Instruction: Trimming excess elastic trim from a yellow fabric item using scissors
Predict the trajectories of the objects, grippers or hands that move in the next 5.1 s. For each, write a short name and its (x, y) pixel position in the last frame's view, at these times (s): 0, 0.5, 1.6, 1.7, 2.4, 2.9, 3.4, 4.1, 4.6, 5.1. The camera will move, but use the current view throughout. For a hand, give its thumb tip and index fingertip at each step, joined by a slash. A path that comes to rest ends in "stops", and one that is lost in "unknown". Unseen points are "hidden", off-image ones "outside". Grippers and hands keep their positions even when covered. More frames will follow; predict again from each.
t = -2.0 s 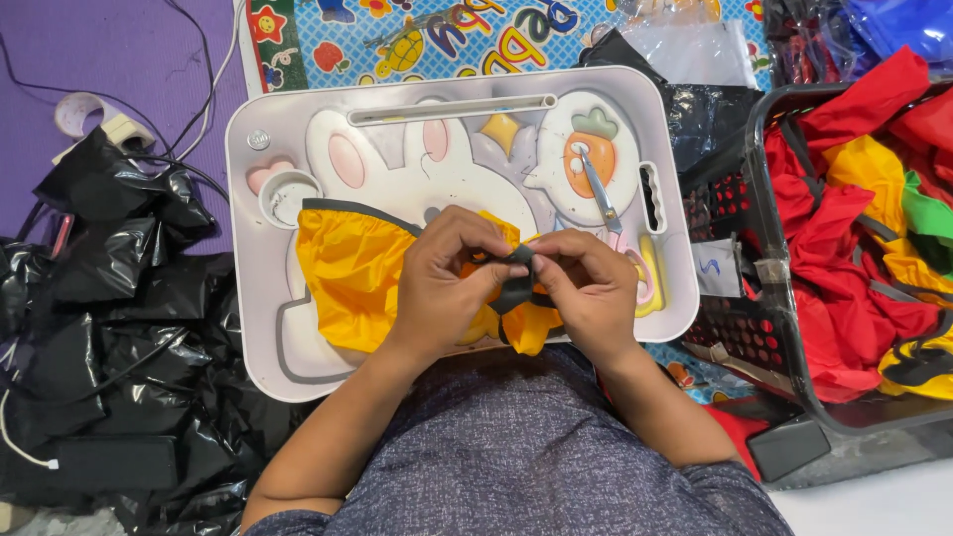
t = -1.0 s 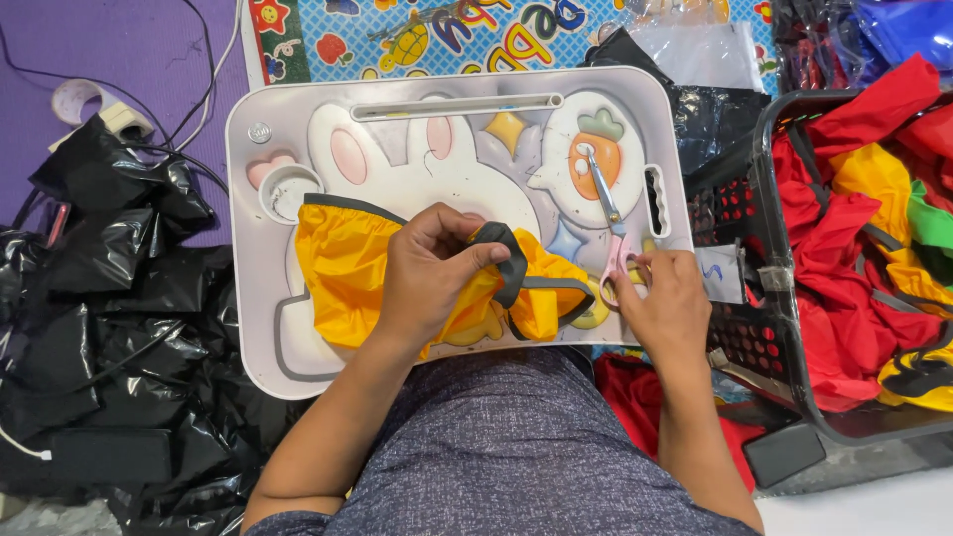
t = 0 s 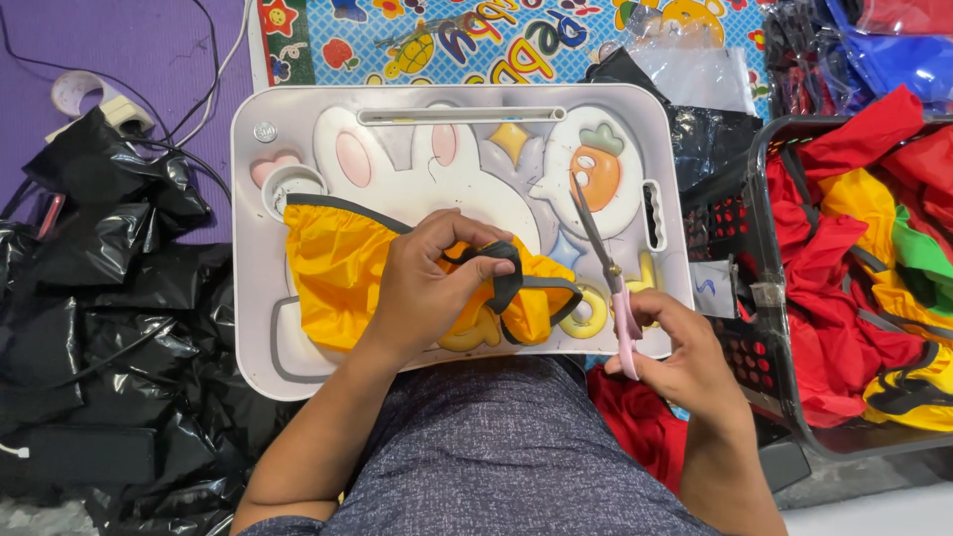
pink-handled scissors: (614, 274) (584, 301) (591, 301) (589, 302) (592, 303) (580, 309) (575, 313) (588, 304) (582, 305) (600, 301)
left hand: (511, 260)/(496, 249) (510, 274)/(495, 263) (503, 260)/(493, 246) (502, 258)/(492, 244) (501, 261)/(495, 250) (503, 263)/(494, 255) (498, 259)/(493, 250) (488, 254)/(486, 255) (488, 257)/(486, 260) (497, 264)/(483, 260)
right hand: (600, 363)/(615, 315) (609, 366)/(617, 327) (610, 368)/(615, 332) (613, 368)/(616, 332) (617, 364)/(608, 341) (607, 375)/(607, 342) (593, 385)/(596, 349) (607, 364)/(627, 332) (614, 360)/(626, 339) (604, 371)/(634, 349)

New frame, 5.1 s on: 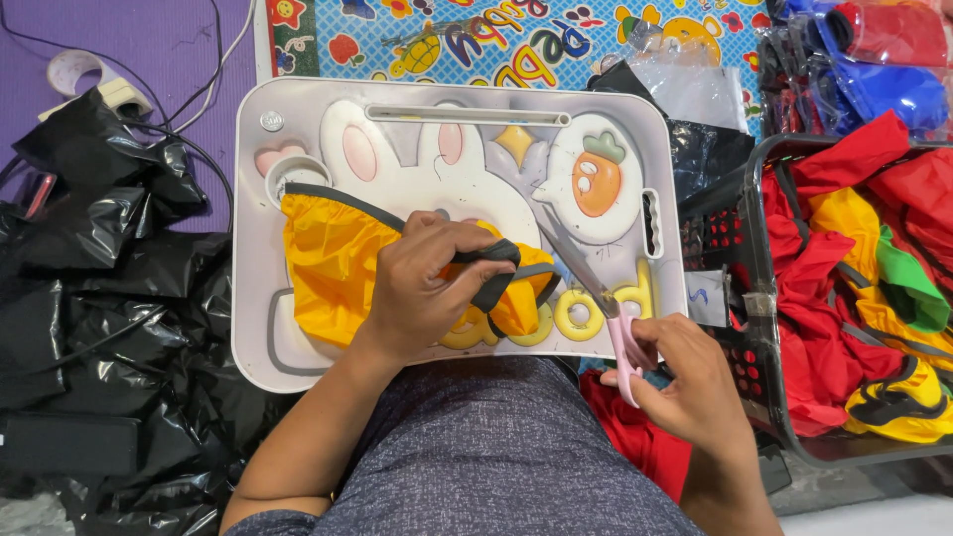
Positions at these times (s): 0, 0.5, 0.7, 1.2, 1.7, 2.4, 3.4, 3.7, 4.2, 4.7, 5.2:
yellow fabric cover with gray elastic trim: (368, 271) (443, 271) (440, 253) (455, 239) (448, 257) (384, 263) (480, 242) (484, 247) (491, 247) (480, 254) (497, 234)
pink-handled scissors: (606, 299) (638, 231) (632, 238) (624, 235) (619, 228) stops
left hand: (506, 259)/(494, 255) (452, 216)/(462, 196) (436, 202)/(445, 189) (435, 247)/(458, 231) (409, 227)/(415, 246) (527, 304)/(529, 251) (344, 237)/(336, 241) (440, 281)/(418, 235) (424, 236)/(433, 249) (394, 256)/(411, 274) (531, 321)/(527, 268)
right hand: (604, 371)/(634, 350) (645, 310)/(655, 286) (635, 293)/(652, 275) (623, 294)/(642, 285) (578, 235)/(571, 221) (555, 245)/(543, 226) (605, 222)/(587, 210) (597, 230)/(576, 209) (559, 250)/(583, 247) (558, 273)/(585, 284) (566, 287)/(568, 298)

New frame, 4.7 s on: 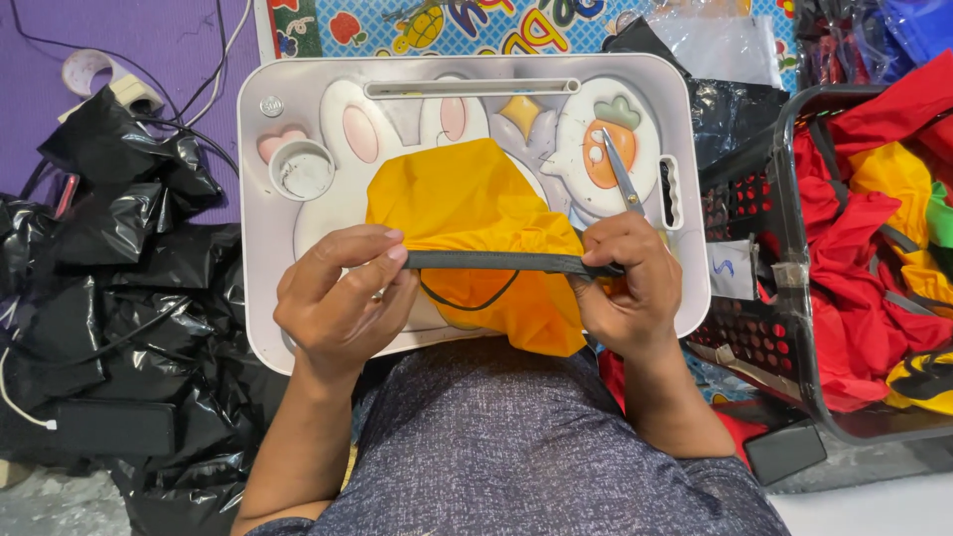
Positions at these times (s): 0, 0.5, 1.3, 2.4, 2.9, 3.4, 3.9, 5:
yellow fabric cover with gray elastic trim: (476, 235) (494, 214) (483, 213) (480, 218) (495, 236) (491, 239) (488, 241) (489, 246)
pink-handled scissors: (631, 199) (631, 199) (631, 199) (631, 199) (631, 199) (621, 200) (587, 274) (584, 279)
left hand: (386, 242)/(403, 260) (531, 304)/(525, 249) (513, 262)/(499, 238) (517, 259)/(507, 243) (493, 226)/(479, 213) (496, 211)/(474, 206) (484, 204)/(465, 201) (489, 226)/(466, 215)
right hand: (561, 251)/(590, 263) (570, 266)/(572, 278) (541, 258)/(531, 258) (540, 242)/(538, 251) (643, 271)/(667, 263) (642, 275)/(652, 265) (599, 349)/(614, 309) (611, 323)/(640, 309)

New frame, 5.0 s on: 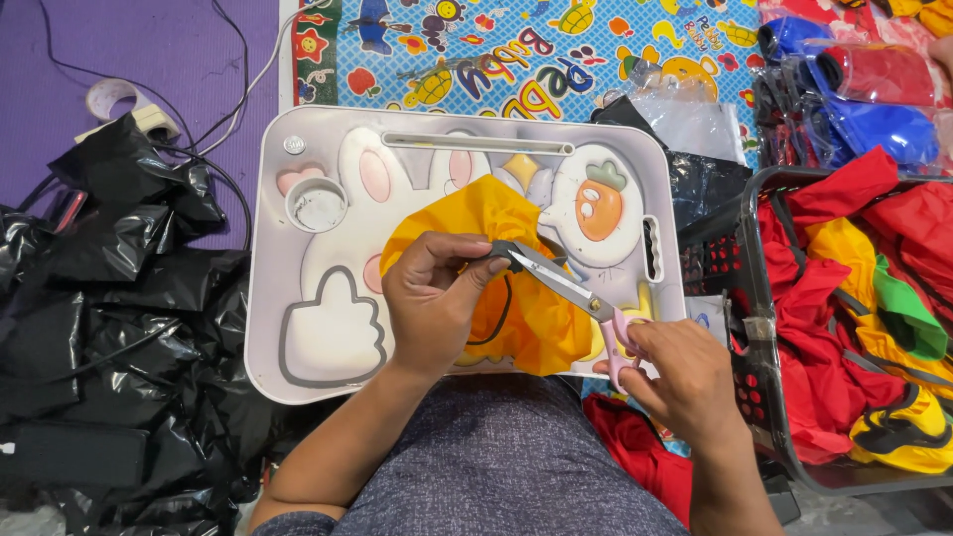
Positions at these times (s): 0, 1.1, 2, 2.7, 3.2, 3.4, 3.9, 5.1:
yellow fabric cover with gray elastic trim: (499, 280) (483, 275) (479, 269) (488, 300) (487, 300) (486, 301) (480, 303) (478, 295)
pink-handled scissors: (596, 305) (586, 322) (612, 314) (583, 307) (592, 310) (595, 314) (617, 315) (641, 243)
left hand: (499, 262)/(481, 251) (480, 257)/(460, 258) (473, 260)/(456, 258) (468, 249)/(452, 242) (475, 263)/(460, 259) (473, 264)/(460, 264) (470, 263)/(457, 264) (470, 253)/(479, 249)
right hand: (604, 359)/(631, 347) (606, 387)/(623, 362) (604, 383)/(640, 368) (608, 364)/(629, 345) (630, 366)/(641, 348) (638, 363)/(647, 354) (619, 385)/(662, 373) (646, 315)/(661, 295)

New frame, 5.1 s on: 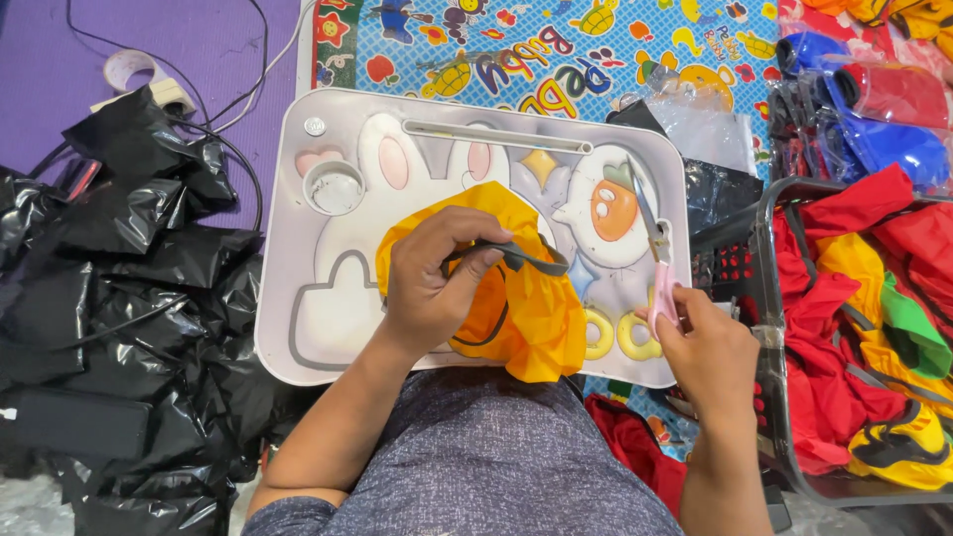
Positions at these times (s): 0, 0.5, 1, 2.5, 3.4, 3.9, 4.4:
yellow fabric cover with gray elastic trim: (503, 283) (507, 284) (514, 259) (513, 279) (515, 292) (519, 307) (507, 288)
pink-handled scissors: (658, 244) (635, 252) (644, 238) stops
left hand: (498, 240)/(507, 237) (497, 238)/(516, 237) (557, 285)/(555, 270) (532, 312)/(541, 274) (525, 310)/(532, 268) (494, 271)/(496, 262) (356, 230)/(353, 237)
right hand: (657, 317)/(674, 298) (631, 311)/(648, 306) (586, 291)/(587, 267) (586, 285)/(583, 284) (606, 279)/(590, 271) (610, 302)/(608, 298) (669, 271)/(696, 303)

